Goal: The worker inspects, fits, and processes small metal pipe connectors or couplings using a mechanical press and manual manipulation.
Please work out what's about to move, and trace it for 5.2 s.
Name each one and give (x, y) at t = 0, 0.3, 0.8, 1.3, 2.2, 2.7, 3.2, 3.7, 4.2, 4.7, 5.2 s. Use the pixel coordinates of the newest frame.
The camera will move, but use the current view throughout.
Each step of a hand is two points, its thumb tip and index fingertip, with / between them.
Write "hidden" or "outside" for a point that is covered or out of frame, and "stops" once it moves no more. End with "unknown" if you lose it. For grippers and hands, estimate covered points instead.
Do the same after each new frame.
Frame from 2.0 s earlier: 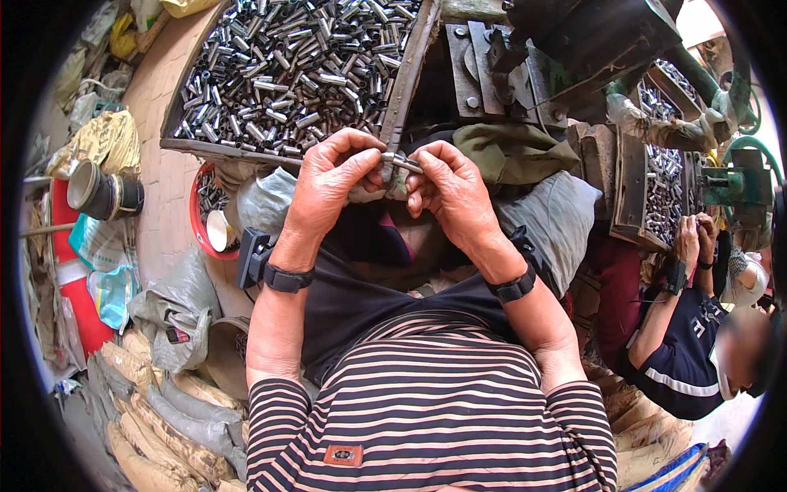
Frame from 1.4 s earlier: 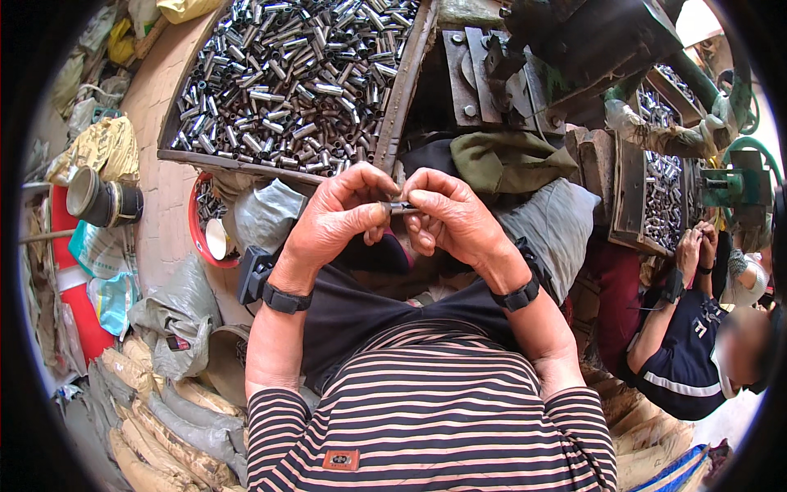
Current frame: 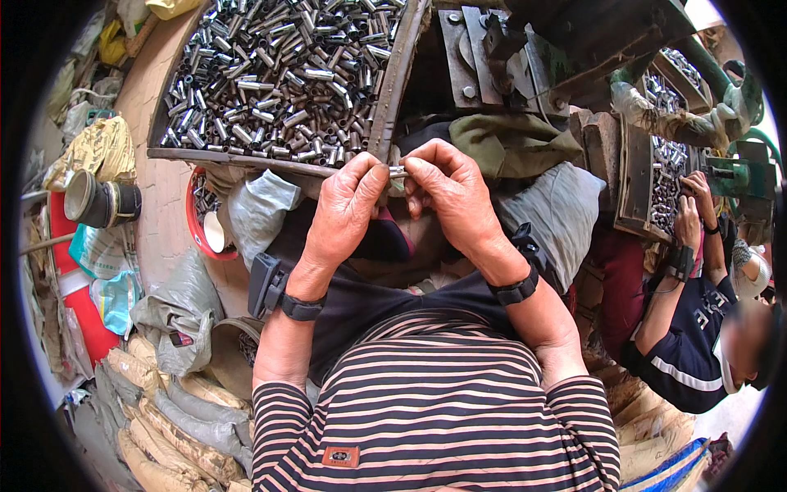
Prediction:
shiny metal sleeve: (397, 171) (400, 173) (444, 154) (406, 167) (361, 146) hidden hidden hidden hidden hidden hidden
small metal insert tube: hidden hidden (331, 150) (388, 166) (348, 140) hidden hidden hidden hidden hidden hidden
shiny metal sleeve: hidden hidden hidden hidden hidden (381, 52) (380, 53) (404, 114) (386, 129) (392, 133) (394, 136)
small metal insert tube: hidden hidden hidden hidden hidden hidden hidden (354, 116) (361, 127) (366, 132) (373, 136)
left hand: (385, 170)/(384, 187) (388, 168)/(384, 189) (310, 144)/(326, 167) (375, 162)/(375, 183) (332, 135)/(351, 136) (300, 102)/(316, 109) (363, 134)/(359, 116) (342, 110)/(344, 113) (359, 127)/(369, 120) (350, 133)/(355, 121) (362, 140)/(362, 128)
right hand: (413, 158)/(409, 166) (413, 166)/(418, 171) (464, 146)/(462, 157) (429, 155)/(424, 164) (395, 130)/(397, 146) (381, 83)/(385, 58) (380, 86)/(389, 64) (419, 104)/(421, 104) (403, 122)/(404, 127) (409, 126)/(411, 133) (415, 128)/(413, 132)

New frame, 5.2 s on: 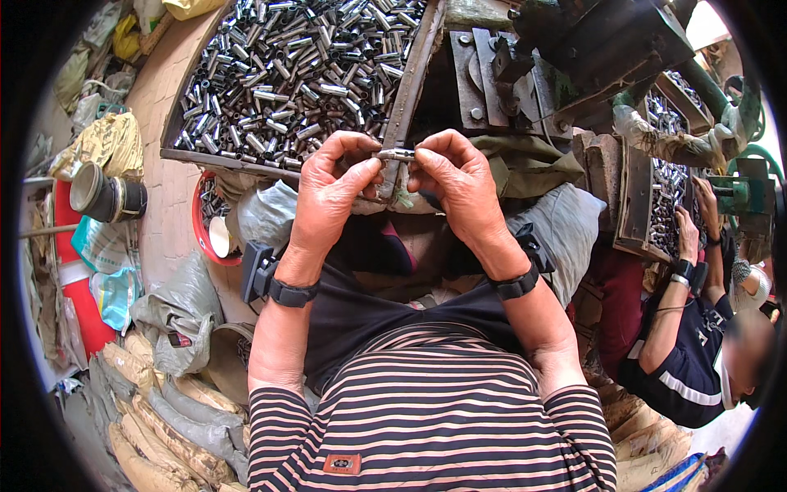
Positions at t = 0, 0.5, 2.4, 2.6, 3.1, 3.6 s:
shiny metal sleeve: (403, 155) (395, 198) hidden hidden hidden hidden
shiny metal sleeve: hidden hidden (407, 148) (404, 151) (406, 150) (396, 160)
left hand: (373, 158)/(374, 146) (389, 207)/(395, 188) (353, 137)/(357, 138) (365, 143)/(370, 140) (369, 145)/(370, 143) (375, 148)/(373, 153)
right hand: (424, 148)/(421, 152) (414, 188)/(411, 194) (426, 137)/(422, 139) (424, 141)/(419, 144) (426, 144)/(422, 146) (416, 158)/(415, 159)

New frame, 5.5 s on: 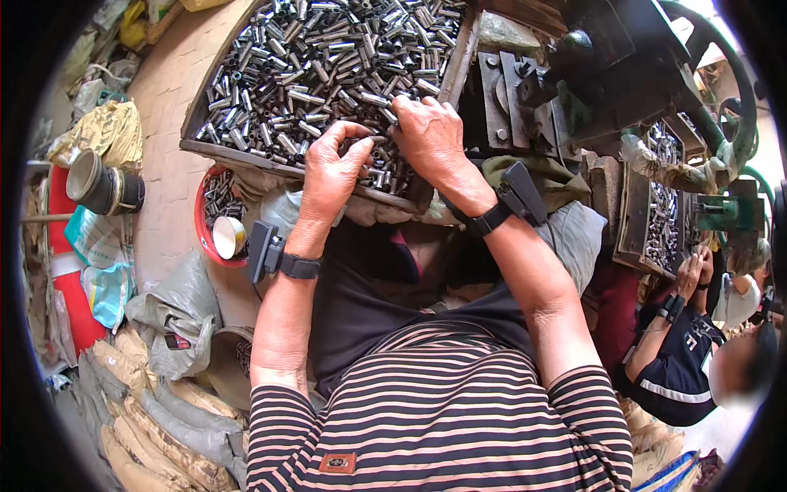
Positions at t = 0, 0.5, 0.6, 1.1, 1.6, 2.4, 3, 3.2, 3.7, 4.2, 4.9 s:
green press handwheel with cloth-wrapped grip: (681, 172) (681, 172) (681, 172) (681, 172) (681, 172) (681, 172) (681, 172) (680, 171) (703, 169) (683, 170) (686, 174)
shiny metal sleeve: (390, 116) (414, 133) (418, 141) (450, 180) (492, 171) (522, 187) (501, 103) (502, 89) (510, 81) hidden hidden
small metal insert tube: (373, 140) (375, 133) (391, 138) (438, 157) (475, 167) (515, 184) (491, 101) (494, 88) hidden hidden hidden
left hand: (369, 140)/(370, 136) (360, 132)/(364, 127) (372, 136)/(377, 131) (424, 157)/(429, 149) (462, 162)/(468, 158) (515, 182)/(513, 179) (489, 99)/(487, 96) (493, 87)/(490, 84) (504, 77)/(501, 78) (509, 76)/(500, 81) (517, 76)/(511, 78)
right hand: (396, 125)/(404, 114) (430, 137)/(434, 133) (434, 146)/(437, 144) (454, 185)/(445, 166) (508, 174)/(505, 173) (535, 190)/(531, 193) (689, 190)/(688, 185) (695, 186)/(687, 172) (692, 147)/(694, 148) (671, 150)/(672, 150) (679, 149)/(679, 151)

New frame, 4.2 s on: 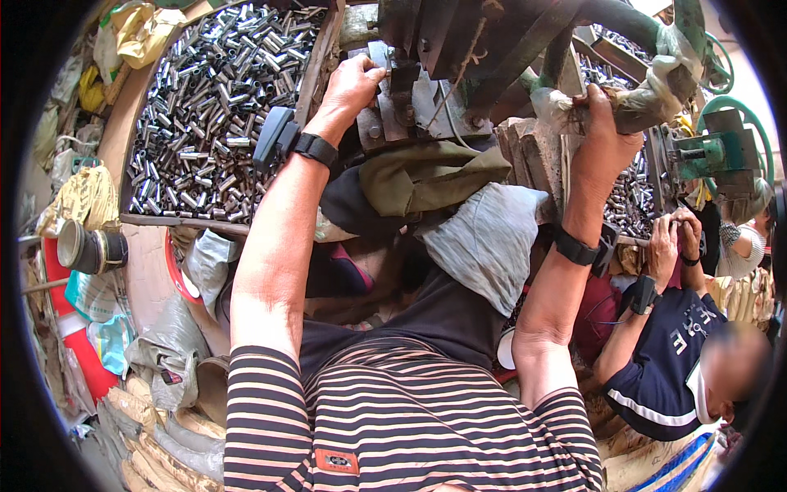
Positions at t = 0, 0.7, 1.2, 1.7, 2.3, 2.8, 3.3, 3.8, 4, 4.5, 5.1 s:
green press handwheel with cloth-wrapped grip: (621, 111) (626, 115) (658, 106) (629, 113) (650, 103) (637, 109) (662, 99) (660, 97) (660, 98) (658, 98) (640, 112)
left hand: (387, 67)/(382, 75) (394, 64)/(392, 68) (372, 66)/(367, 68) (379, 64)/(377, 72) (380, 72)/(385, 70) (387, 70)/(384, 70) (380, 77)/(372, 68) (387, 76)/(380, 68) (367, 72)/(357, 74) (380, 65)/(382, 74) (361, 76)/(355, 76)
right hand: (599, 88)/(602, 89) (611, 85)/(614, 88) (638, 62)/(635, 68) (611, 86)/(616, 87) (629, 72)/(629, 78) (616, 81)/(619, 84) (643, 58)/(643, 63) (647, 58)/(643, 63) (645, 58)/(643, 62) (643, 60)/(640, 61) (620, 77)/(625, 79)

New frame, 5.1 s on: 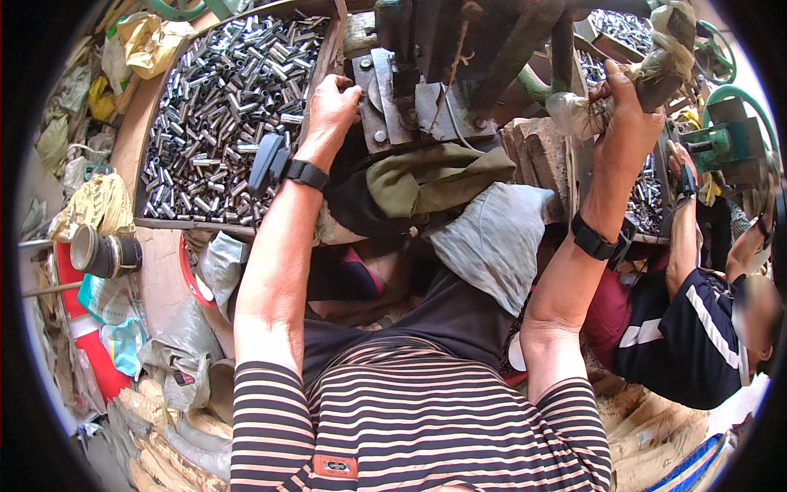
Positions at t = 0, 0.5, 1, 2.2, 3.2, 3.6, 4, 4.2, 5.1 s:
green press handwheel with cloth-wrapped grip: (630, 98) (597, 104) stops
shiny metal sleeve: hidden hidden hidden (282, 120) (287, 200) (282, 190) (288, 192) (287, 193) (296, 216)
small metal insert tube: hidden hidden hidden hidden (266, 192) (269, 195) (274, 198) (273, 199) (287, 221)
left hand: (358, 85)/(353, 84) (252, 172)/(254, 170) (270, 194)/(260, 190) (237, 178)/(244, 170) (254, 196)/(258, 188) (255, 199)/(259, 189) (263, 203)/(266, 192) (264, 205)/(267, 194) (285, 232)/(283, 223)
right hand: (606, 65)/(612, 67) (594, 137)/(611, 132) (329, 175)/(338, 162) (286, 148)/(293, 135) (286, 202)/(283, 195) (289, 174)/(297, 186) (292, 170)/(295, 193) (294, 173)/(296, 196) (297, 192)/(308, 214)

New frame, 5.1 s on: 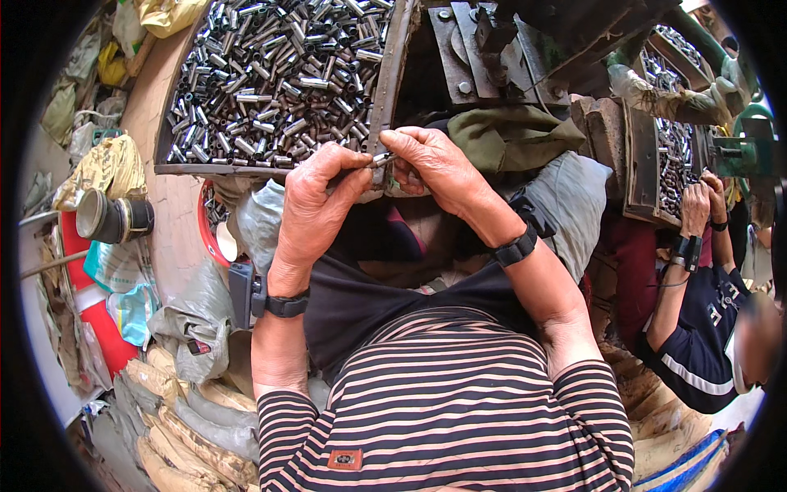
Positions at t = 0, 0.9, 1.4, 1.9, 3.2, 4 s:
shiny metal sleeve: (382, 159) (398, 138) (383, 154) (386, 213) (300, 163) hidden
small metal insert tube: (371, 164) (346, 148) (368, 157) (374, 220) hidden hidden
left hand: (367, 175)/(366, 165) (330, 150)/(335, 145) (356, 161)/(361, 155) (373, 229)/(374, 203) (283, 144)/(301, 141) (331, 143)/(320, 131)
right hand: (386, 132)/(393, 158) (413, 123)/(423, 148) (399, 143)/(404, 169) (395, 194)/(402, 216) (374, 128)/(388, 124) (368, 98)/(376, 90)

